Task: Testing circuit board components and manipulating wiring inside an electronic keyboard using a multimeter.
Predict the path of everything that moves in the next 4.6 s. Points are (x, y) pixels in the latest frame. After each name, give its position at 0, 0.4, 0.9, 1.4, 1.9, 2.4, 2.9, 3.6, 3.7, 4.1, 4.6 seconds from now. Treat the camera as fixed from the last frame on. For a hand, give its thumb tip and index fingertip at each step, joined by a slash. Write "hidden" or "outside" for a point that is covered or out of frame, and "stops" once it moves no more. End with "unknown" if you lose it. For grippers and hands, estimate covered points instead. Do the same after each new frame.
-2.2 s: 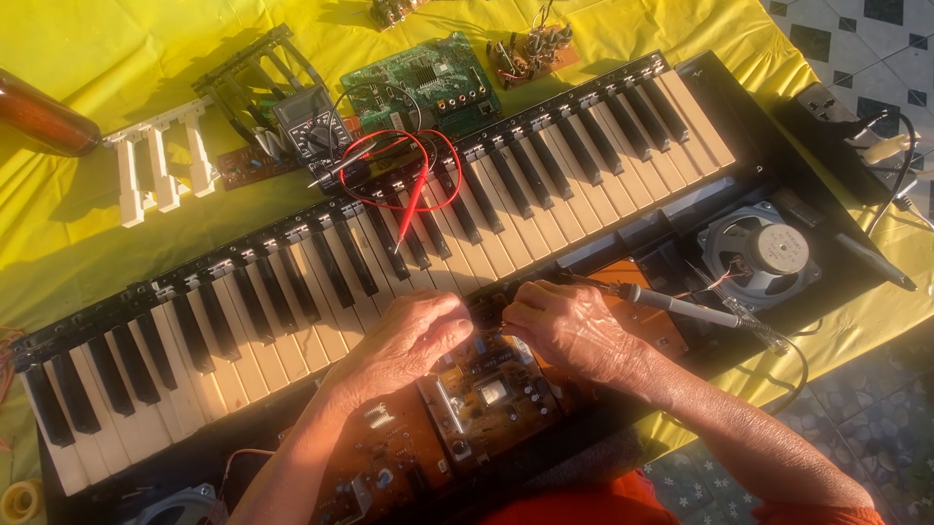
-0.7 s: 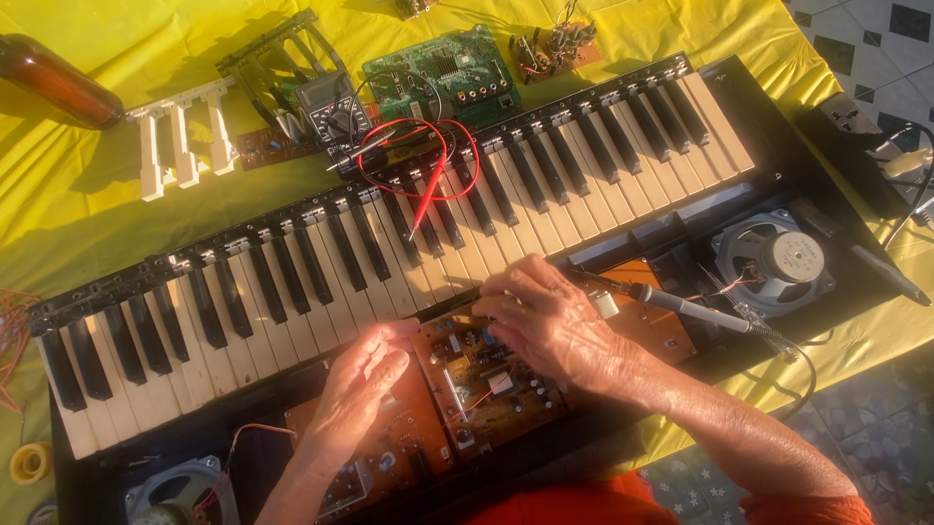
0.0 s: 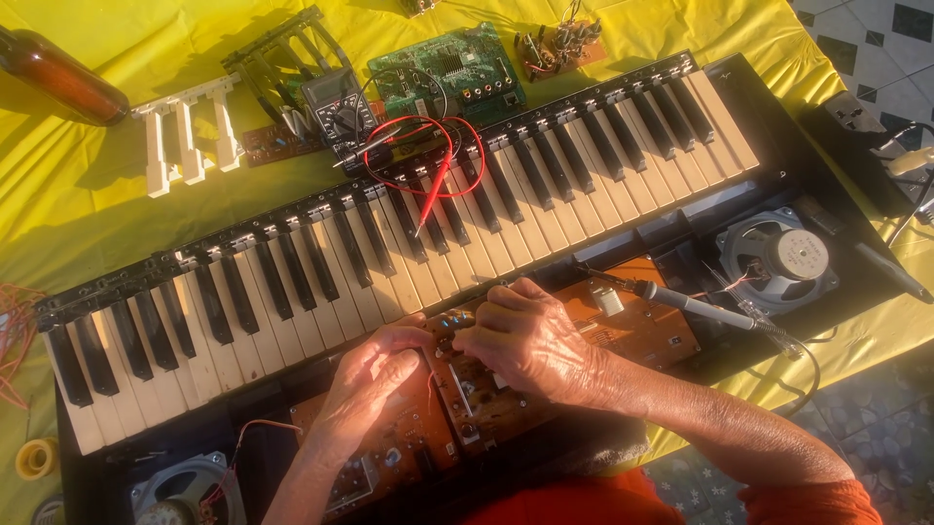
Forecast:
thin red wire: (432, 382) (440, 354) hidden hidden hidden hidden hidden hidden hidden hidden hidden
left hand: (412, 358)/(429, 343) (431, 365)/(431, 361) (428, 367)/(429, 359) (432, 365)/(438, 345) (432, 367)/(437, 363) (411, 353)/(428, 343) (413, 355)/(425, 338) (411, 352)/(429, 348) stops
right hand: (477, 323)/(467, 347) (447, 332)/(450, 330) (433, 330)/(444, 340) (450, 327)/(454, 345) (451, 322)/(465, 339) (484, 314)/(499, 324) (486, 328)/(509, 338) (478, 337)/(505, 344) (477, 337)/(505, 345) (485, 323)/(510, 337) (490, 308)/(515, 324)

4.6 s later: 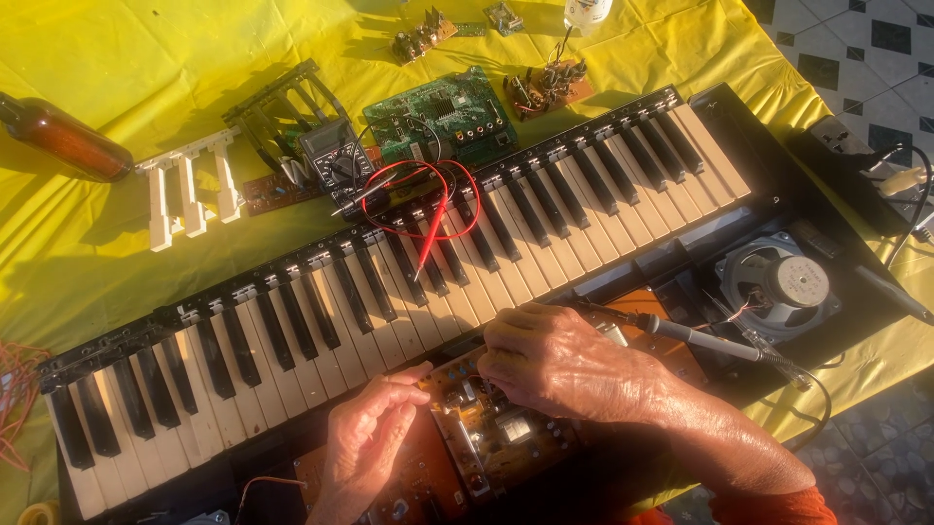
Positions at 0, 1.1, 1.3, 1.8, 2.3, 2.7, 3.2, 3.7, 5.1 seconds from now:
right hand: (487, 361)/(514, 377) (492, 359)/(514, 383) (478, 372)/(501, 390) (483, 383)/(502, 390) (485, 393)/(494, 393) (485, 393)/(509, 397) (482, 409)/(510, 412) (476, 413)/(498, 410) (460, 360)/(457, 333)

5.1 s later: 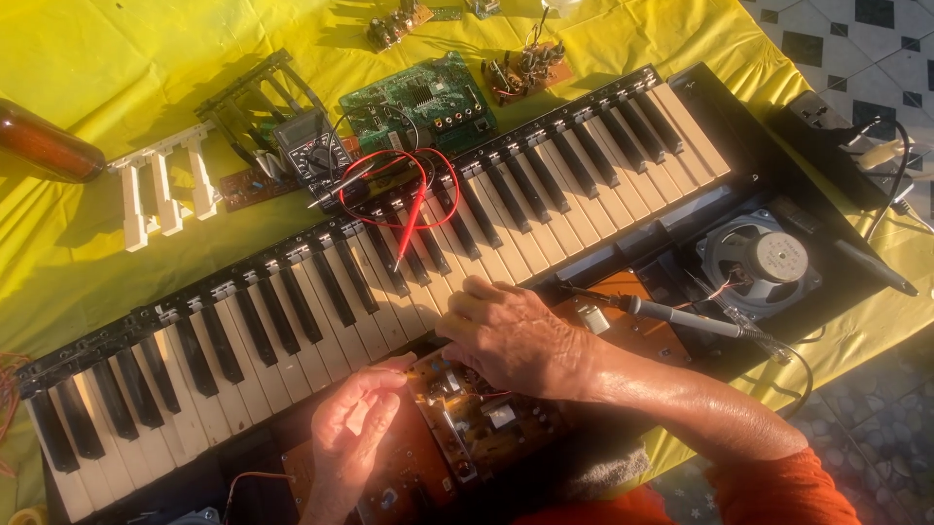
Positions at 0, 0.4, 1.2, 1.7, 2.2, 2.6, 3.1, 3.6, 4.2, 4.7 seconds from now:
thin red wire: (496, 397) (522, 400) (534, 397) (547, 409) (547, 407) (547, 404) (538, 397) (520, 387) (503, 377) (488, 343)
left hand: (395, 399)/(406, 385) (389, 393)/(393, 379) (439, 387)/(438, 405) (439, 364)/(449, 392) (411, 381)/(438, 413) (427, 393)/(437, 411) (436, 402)/(454, 395) (427, 389)/(436, 395) (424, 391)/(430, 395) (415, 385)/(415, 386)
right hand: (443, 348)/(439, 322) (430, 353)/(445, 352) (435, 370)/(441, 368) (435, 371)/(444, 369) (432, 368)/(443, 366) (438, 359)/(446, 361) (434, 356)/(448, 356) (499, 413)/(479, 361) (472, 323)/(475, 311) (472, 319)/(469, 303)

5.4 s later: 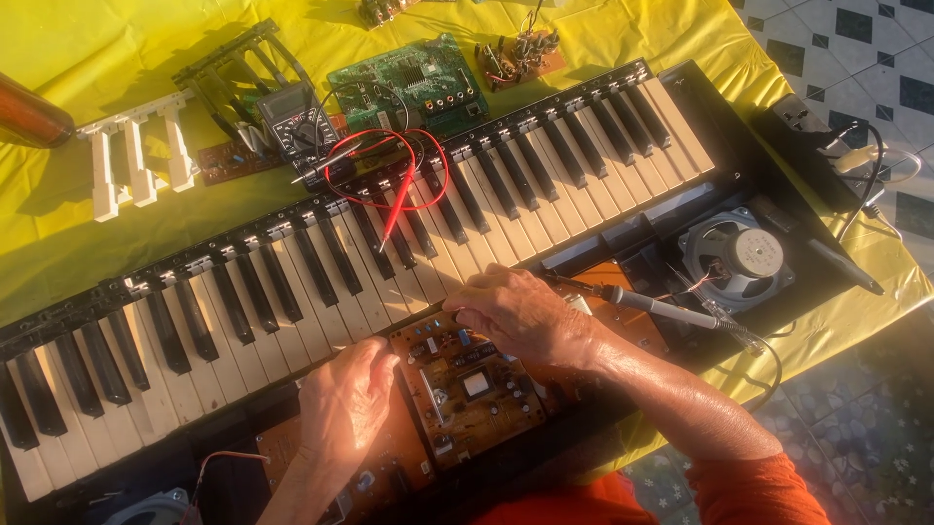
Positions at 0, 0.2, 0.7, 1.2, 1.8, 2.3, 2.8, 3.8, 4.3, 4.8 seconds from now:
thin red wire: (461, 310) (457, 304) (474, 329) (465, 312) (469, 318) (470, 318) (473, 310) hidden hidden hidden
left hand: (389, 355)/(379, 345) (413, 360)/(413, 351) (434, 344)/(433, 362) (422, 341)/(432, 335) (418, 325)/(432, 338) (428, 323)/(436, 335) (425, 325)/(441, 330) (461, 308)/(464, 316) (474, 315)/(473, 318) (478, 322)/(478, 335)
right hand: (465, 305)/(453, 305) (477, 296)/(471, 297) (502, 310)/(506, 308) (496, 303)/(505, 308) (491, 312)/(493, 313) (491, 308)/(501, 310) (504, 300)/(507, 310) (501, 290)/(510, 306) (499, 300)/(499, 307) (502, 301)/(496, 310)

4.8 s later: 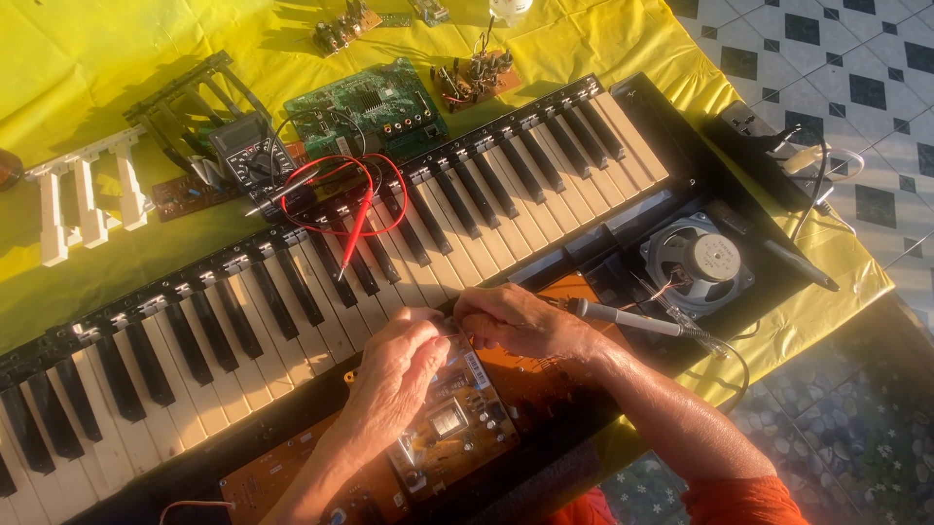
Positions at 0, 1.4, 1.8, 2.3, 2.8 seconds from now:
left hand: (440, 345)/(441, 358) (435, 340)/(447, 349) (443, 339)/(443, 345) (438, 336)/(437, 339) (431, 332)/(435, 326)
right hand: (464, 321)/(459, 331) (462, 329)/(478, 357) (463, 353)/(454, 364) (461, 354)/(446, 362) (461, 352)/(452, 357)

